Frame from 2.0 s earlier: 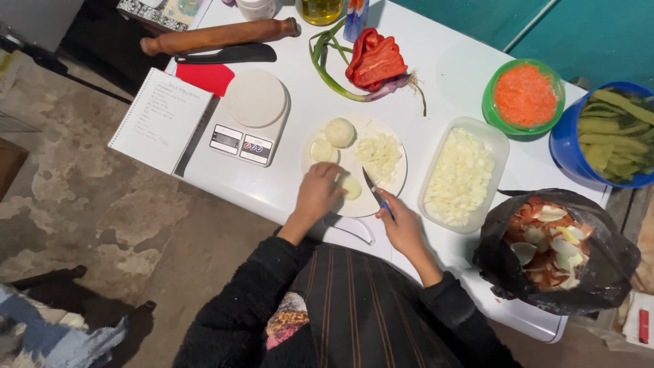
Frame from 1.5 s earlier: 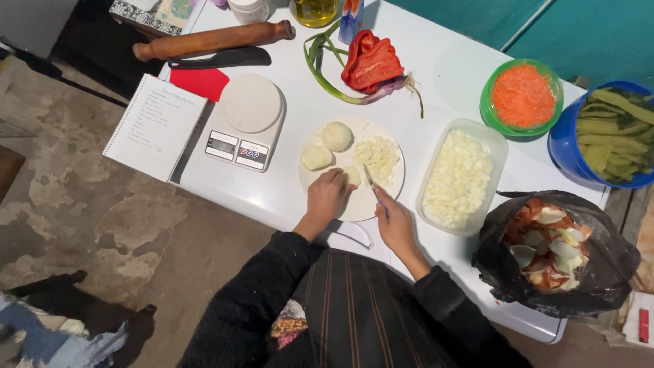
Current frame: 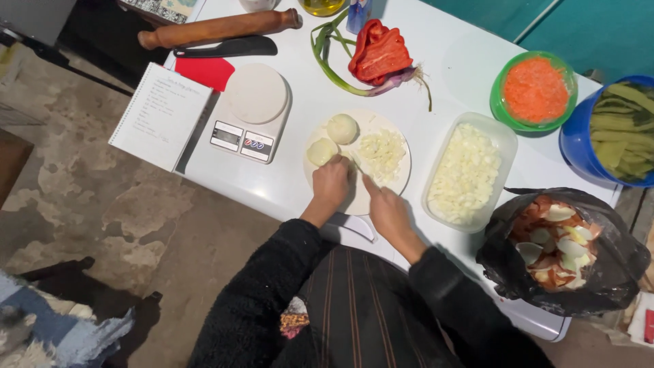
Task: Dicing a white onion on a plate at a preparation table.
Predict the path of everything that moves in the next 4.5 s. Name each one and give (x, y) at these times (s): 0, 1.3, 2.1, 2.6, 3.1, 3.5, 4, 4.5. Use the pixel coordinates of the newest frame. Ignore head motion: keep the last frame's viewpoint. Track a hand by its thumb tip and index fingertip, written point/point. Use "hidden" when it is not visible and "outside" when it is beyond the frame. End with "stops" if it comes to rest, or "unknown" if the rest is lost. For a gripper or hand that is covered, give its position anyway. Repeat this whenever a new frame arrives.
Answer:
small blue-handled knife: (363, 176) (348, 168) (364, 189) stops
right hand: (378, 199)/(365, 175) (365, 192)/(353, 166) (382, 215)/(369, 189) stops

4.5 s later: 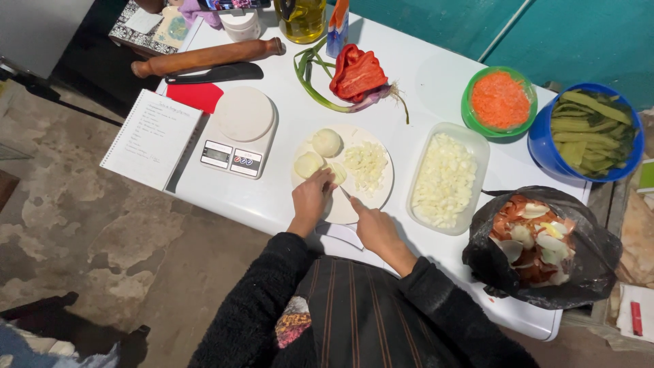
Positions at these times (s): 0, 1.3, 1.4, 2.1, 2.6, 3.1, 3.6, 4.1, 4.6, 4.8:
small blue-handled knife: (348, 196) (346, 200) (346, 203) (341, 181) (336, 181) (345, 193) (332, 182) (343, 187) (330, 183) (336, 189)
right hand: (365, 222)/(354, 195) (362, 221)/(352, 198) (362, 223)/(351, 201) (351, 201)/(344, 179) (349, 206)/(339, 181) (363, 218)/(350, 194) (348, 204)/(336, 179) (360, 213)/(346, 189) (346, 205)/(332, 179) (352, 213)/(338, 186)

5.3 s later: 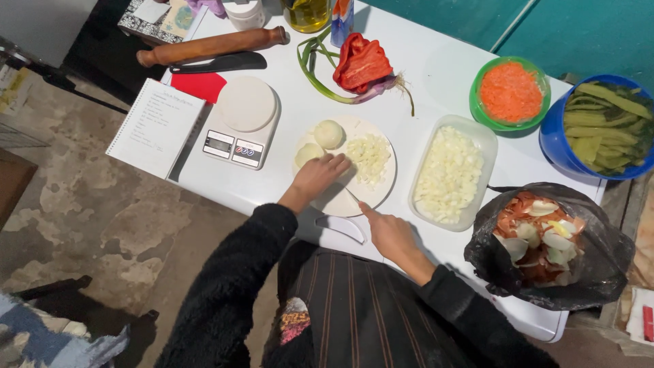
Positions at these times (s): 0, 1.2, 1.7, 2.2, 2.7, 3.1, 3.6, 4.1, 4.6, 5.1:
small blue-handled knife: (357, 200) (368, 194) (363, 182) (360, 180) (361, 182) (362, 183) stops
left hand: (330, 172)/(341, 159) (334, 173)/(344, 159) (350, 180)/(339, 156) stops
right hand: (375, 224)/(363, 201) (381, 218)/(373, 198) (374, 208)/(368, 183) (372, 206)/(365, 182) (374, 209)/(369, 185) stops

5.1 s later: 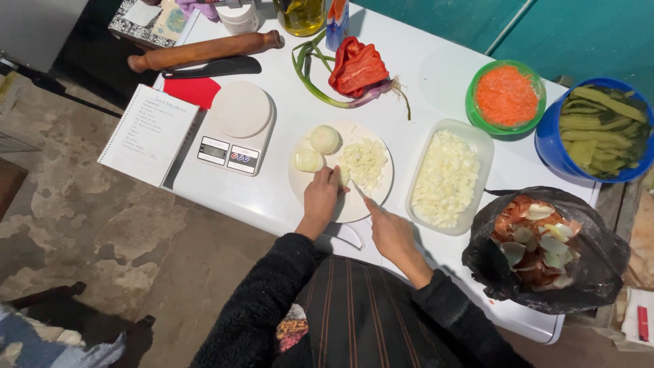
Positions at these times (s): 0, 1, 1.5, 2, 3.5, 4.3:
small blue-handled knife: (363, 194) (363, 197) (362, 197) (360, 195) (350, 181) (359, 197)
right hand: (375, 222)/(367, 197) (374, 222)/(367, 198) (373, 222)/(366, 198) (373, 222)/(367, 198) (365, 213)/(355, 185) (371, 224)/(362, 198)

